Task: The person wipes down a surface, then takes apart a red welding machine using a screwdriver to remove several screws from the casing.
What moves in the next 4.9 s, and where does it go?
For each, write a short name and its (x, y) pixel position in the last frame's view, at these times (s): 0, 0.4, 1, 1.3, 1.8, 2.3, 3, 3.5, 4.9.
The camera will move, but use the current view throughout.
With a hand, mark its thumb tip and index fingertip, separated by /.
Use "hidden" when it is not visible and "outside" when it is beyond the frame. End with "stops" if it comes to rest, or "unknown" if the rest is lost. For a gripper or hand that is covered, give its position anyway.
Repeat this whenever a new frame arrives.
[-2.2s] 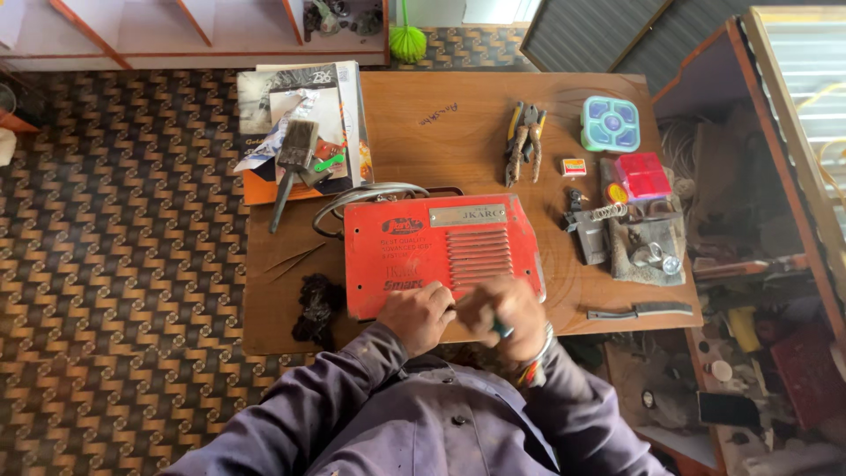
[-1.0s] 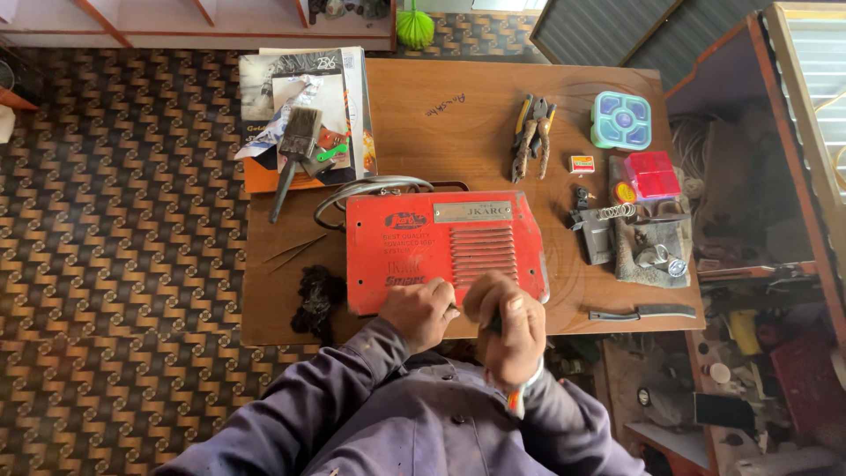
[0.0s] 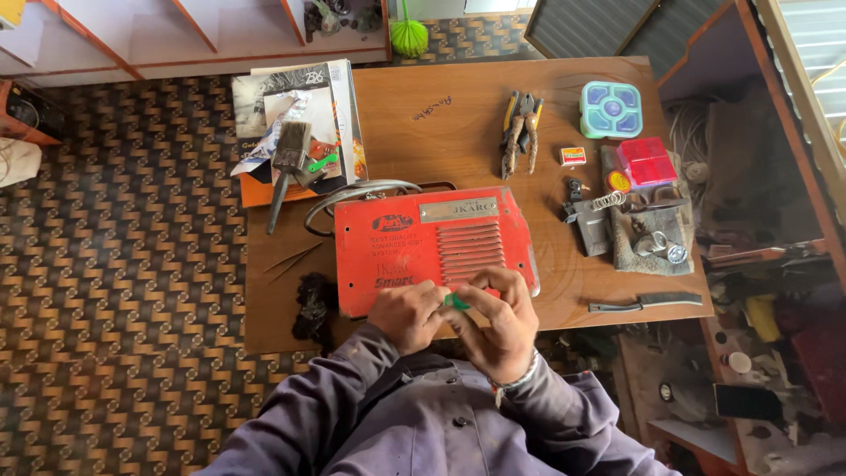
red welding machine: (434, 249) (434, 249) (434, 249) (434, 249) (434, 249) (434, 249) (421, 260) (404, 264) (449, 243)
green-handled screwdriver: (457, 301) (472, 305) (486, 301) (522, 302) hidden hidden (625, 286) (540, 218) (575, 278)
left hand: (445, 311)/(441, 297) (447, 305)/(438, 301) (448, 313)/(443, 303) (457, 309)/(436, 301) (493, 305)/(490, 317) (424, 278)/(420, 264) (369, 279)/(347, 280) (339, 256)/(340, 262) (363, 300)/(349, 274)
right hand: (444, 307)/(463, 286) (462, 319)/(477, 300) (487, 308)/(502, 286) (528, 316)/(539, 293) (498, 325)/(504, 303) (634, 245)/(643, 246) (613, 281)/(618, 281) (527, 211)/(521, 217) (550, 287)/(555, 268)

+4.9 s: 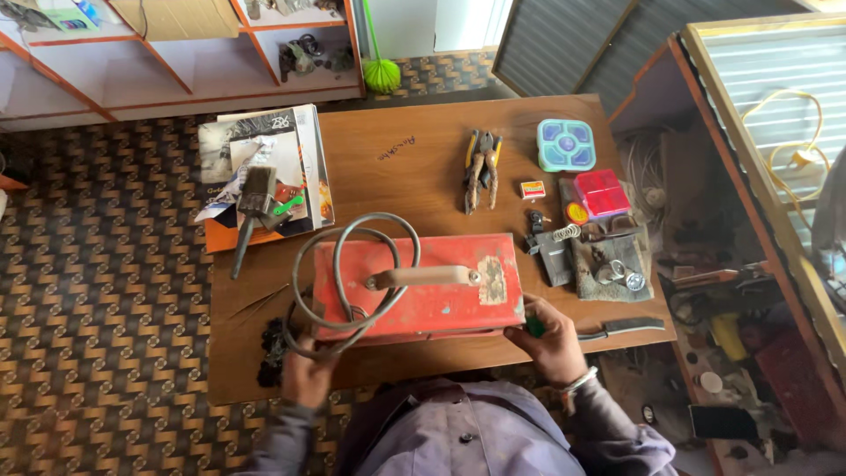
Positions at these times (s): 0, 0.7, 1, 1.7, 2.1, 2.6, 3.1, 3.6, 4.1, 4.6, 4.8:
red welding machine: (418, 287) (427, 298) (421, 312) (419, 295) stops
green-handled screwdriver: (533, 324) (532, 302) (530, 310) (527, 325) (521, 232) (441, 201) (426, 201) (409, 197) (391, 201) (406, 199) (404, 190)
metal screwdriver shaft with yellow sleeve: hidden hidden hidden hidden hidden (414, 216) (400, 215) (391, 215) stops
left hand: (328, 346)/(316, 320) (326, 254)/(346, 260) (320, 286)/(334, 275) (336, 317)/(339, 312) (403, 255)/(398, 227) (410, 247)/(407, 227) stops
right hand: (510, 333)/(514, 314) (512, 245)/(505, 270) (508, 265)/(498, 267) (511, 323)/(511, 297) (548, 228)/(554, 201) (453, 189)/(457, 182) (437, 191)/(439, 183) (402, 186)/(406, 189) (389, 166)/(391, 193) (401, 169)/(408, 192) (407, 156)/(406, 182)

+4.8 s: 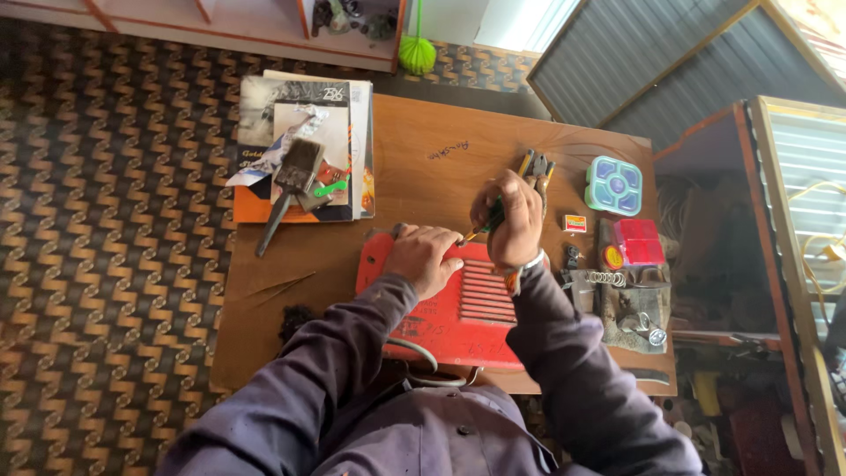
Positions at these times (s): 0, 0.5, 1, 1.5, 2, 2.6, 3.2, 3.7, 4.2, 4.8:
green-handled screwdriver: (490, 218) (481, 228) (515, 266) outside (426, 381) (424, 422) (424, 380) (491, 384) (456, 364) (430, 355)
metal screwdriver shaft with yellow sleeve: (471, 237) (468, 253) (465, 268) (371, 295) (359, 308) (382, 373) (407, 415) (362, 354) (344, 345) (329, 335)
left hand: (461, 262)/(457, 241) (458, 267)/(456, 242) (457, 271)/(457, 265) (367, 308)/(372, 332) (380, 337)/(384, 328) (392, 418)/(382, 416) (412, 413)/(415, 410) (388, 370)/(393, 366) (363, 355)/(368, 345) (346, 342)/(349, 330)
right hand: (506, 183)/(490, 207) (508, 199)/(484, 221) (575, 246)/(538, 256) (829, 358)/(776, 345) (389, 378)/(405, 354) (391, 440)/(397, 436) (400, 364)/(409, 349) (490, 368)/(487, 346) (509, 364)/(484, 351) (476, 355)/(459, 345)

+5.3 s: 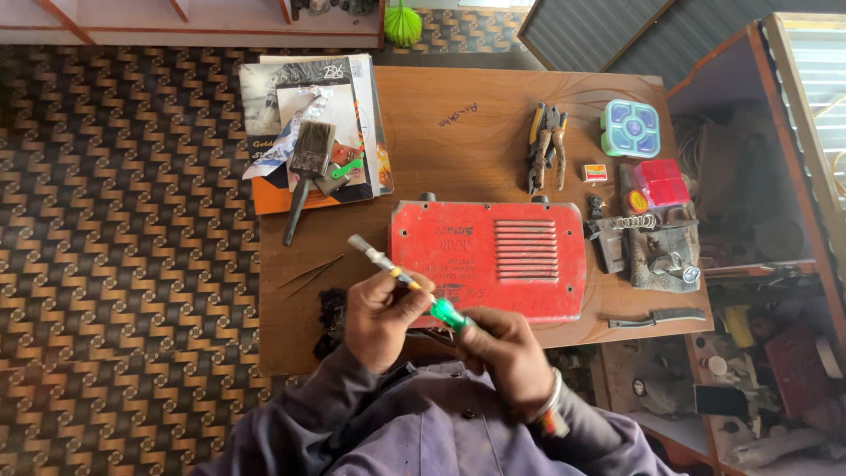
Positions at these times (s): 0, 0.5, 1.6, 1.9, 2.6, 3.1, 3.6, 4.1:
green-handled screwdriver: (449, 316) (476, 348) (552, 159) (551, 160) (546, 162) (540, 161) (534, 158) (518, 162)
metal screwdriver shaft with yellow sleeve: (393, 270) (420, 295) (503, 187) (503, 185) (501, 185) (500, 186) (498, 185) (495, 180)
left hand: (427, 295)/(427, 289) (447, 332)/(454, 334) (488, 225)/(481, 195) stops
right hand: (469, 325)/(453, 327) (496, 328)/(474, 369) (572, 150)/(559, 148) (570, 148)/(551, 150) (562, 153)/(544, 156) (547, 155)/(533, 160) (543, 150)/(529, 154) (537, 134)/(520, 130)

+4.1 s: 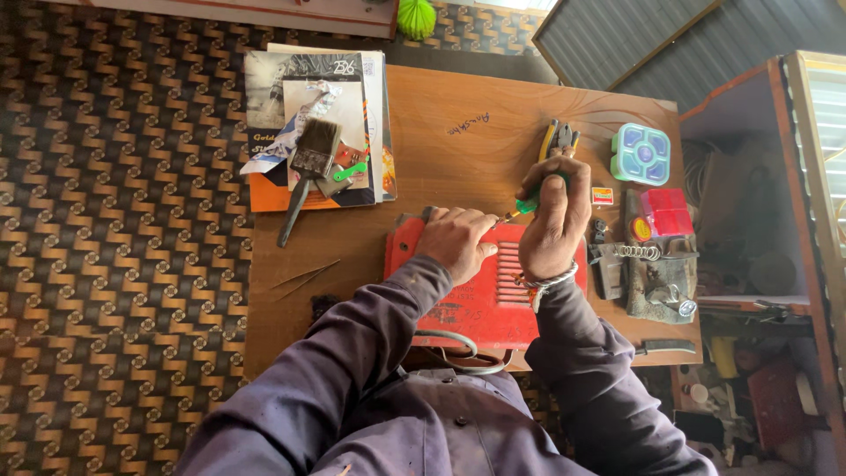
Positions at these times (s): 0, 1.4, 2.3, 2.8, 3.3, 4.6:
green-handled screwdriver: (534, 201) (523, 206) (526, 208) (533, 208) (506, 208) (513, 202)
right hand: (558, 174)/(539, 166) (551, 157)/(521, 189) (537, 165)/(513, 202) (562, 182)/(538, 189) (518, 182)/(502, 194) (550, 153)/(514, 181)

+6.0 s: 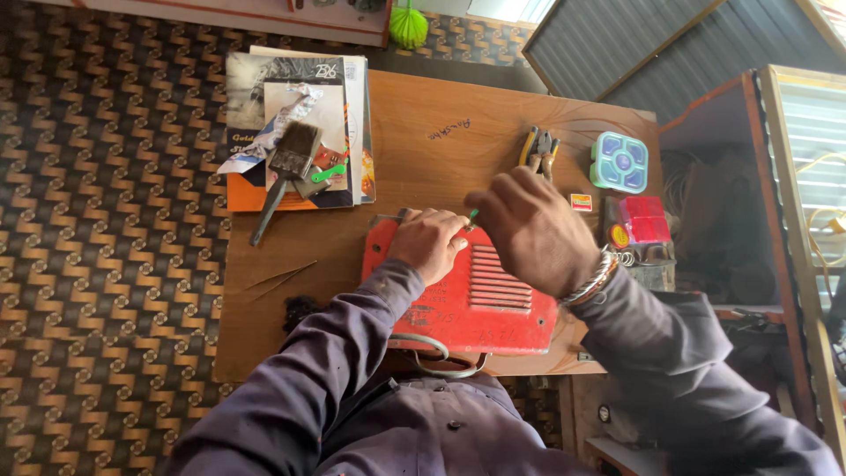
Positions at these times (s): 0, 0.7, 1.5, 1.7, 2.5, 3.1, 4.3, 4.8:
green-handled screwdriver: (475, 214) (484, 215) (487, 226) (507, 216) (514, 219) (514, 212) (505, 214) hidden
left hand: (464, 239)/(464, 222) (463, 240)/(464, 222) (459, 239)/(463, 223) (459, 240)/(463, 225) (460, 241)/(462, 226) (458, 242)/(461, 226) (460, 247)/(463, 227) (429, 251)/(423, 236)
right hand: (486, 221)/(479, 197) (487, 232)/(473, 206) (482, 228)/(488, 200) (500, 219)/(515, 187) (489, 222)/(518, 191) (492, 209)/(524, 181) (493, 217)/(511, 176) (458, 239)/(459, 178)

